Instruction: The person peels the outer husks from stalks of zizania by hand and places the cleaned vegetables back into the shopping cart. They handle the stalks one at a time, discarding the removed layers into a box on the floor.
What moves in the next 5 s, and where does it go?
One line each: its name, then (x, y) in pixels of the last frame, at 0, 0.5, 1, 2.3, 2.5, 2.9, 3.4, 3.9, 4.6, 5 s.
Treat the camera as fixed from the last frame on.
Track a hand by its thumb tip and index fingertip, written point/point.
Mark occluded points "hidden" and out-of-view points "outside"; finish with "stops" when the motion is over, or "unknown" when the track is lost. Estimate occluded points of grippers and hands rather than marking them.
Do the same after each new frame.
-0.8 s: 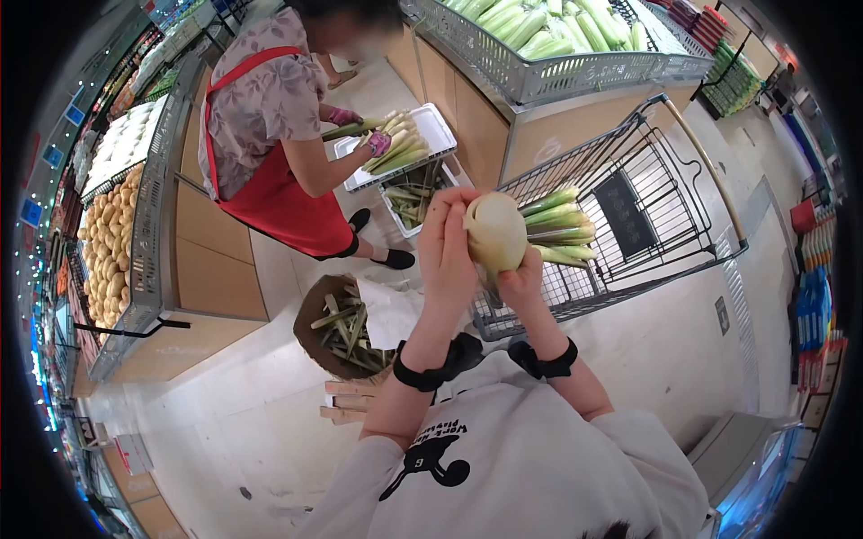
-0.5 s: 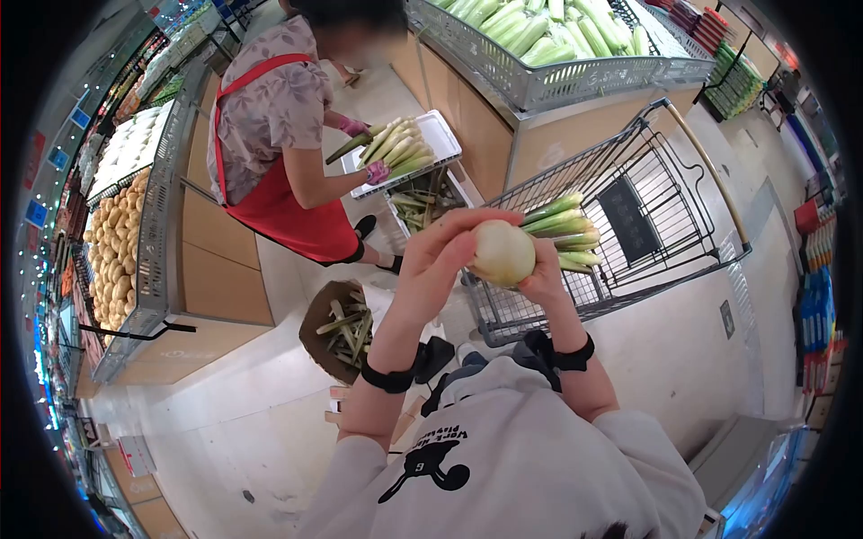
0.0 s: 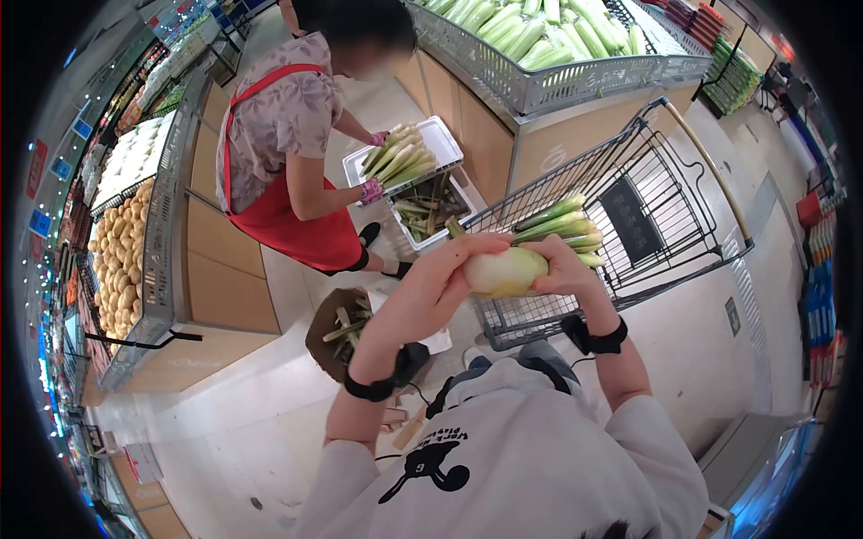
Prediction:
pale green zizania stalk: (504, 271) (506, 242) (516, 215) (552, 201) (563, 193) (489, 185) (526, 250) (495, 236) (484, 189) (516, 161)
zizania outer husk: hidden hidden hidden (498, 227) (500, 243) (463, 225) (339, 341) (366, 354) hidden hidden
left hand: (463, 261)/(498, 240) (466, 237)/(486, 224) (533, 228)/(494, 197) (521, 193)/(513, 190) (512, 197)/(505, 189) (470, 207)/(469, 198) (274, 330)/(278, 330) (335, 355)/(325, 353) (472, 269)/(468, 255) (475, 253)/(472, 247)
right hand: (526, 284)/(516, 252) (511, 275)/(512, 247) (510, 268)/(521, 239) (543, 218)/(534, 198) (543, 202)/(554, 188) (491, 232)/(496, 190) (548, 279)/(557, 260) (524, 288)/(529, 270) (479, 243)/(473, 250) (533, 238)/(535, 226)

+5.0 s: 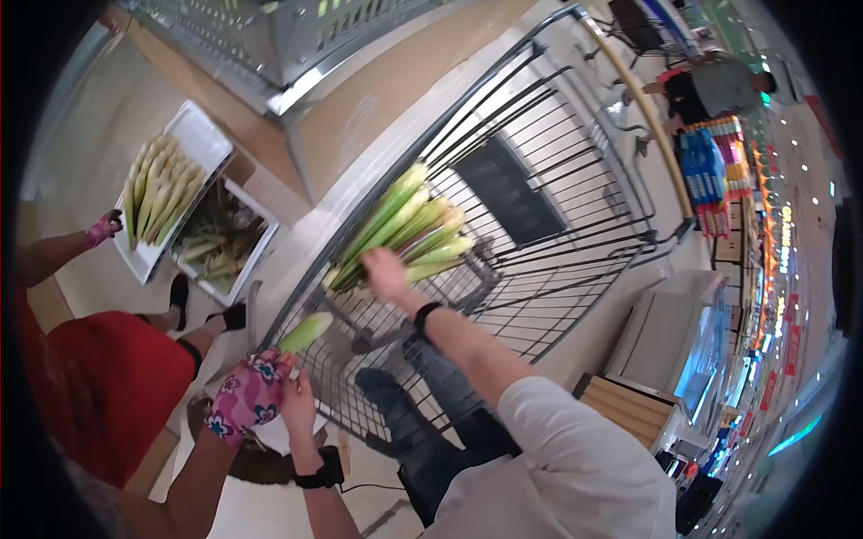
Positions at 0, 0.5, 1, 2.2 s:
zizania stalk with brownish husk: (426, 240) (426, 246) (432, 295) (520, 422)
left hand: (302, 376)/(294, 362) (362, 396)/(357, 382) (436, 405)/(395, 355) outside
right hand: (367, 276)/(364, 257) (391, 273)/(377, 255) (459, 330)/(451, 295) (645, 412)/(631, 426)

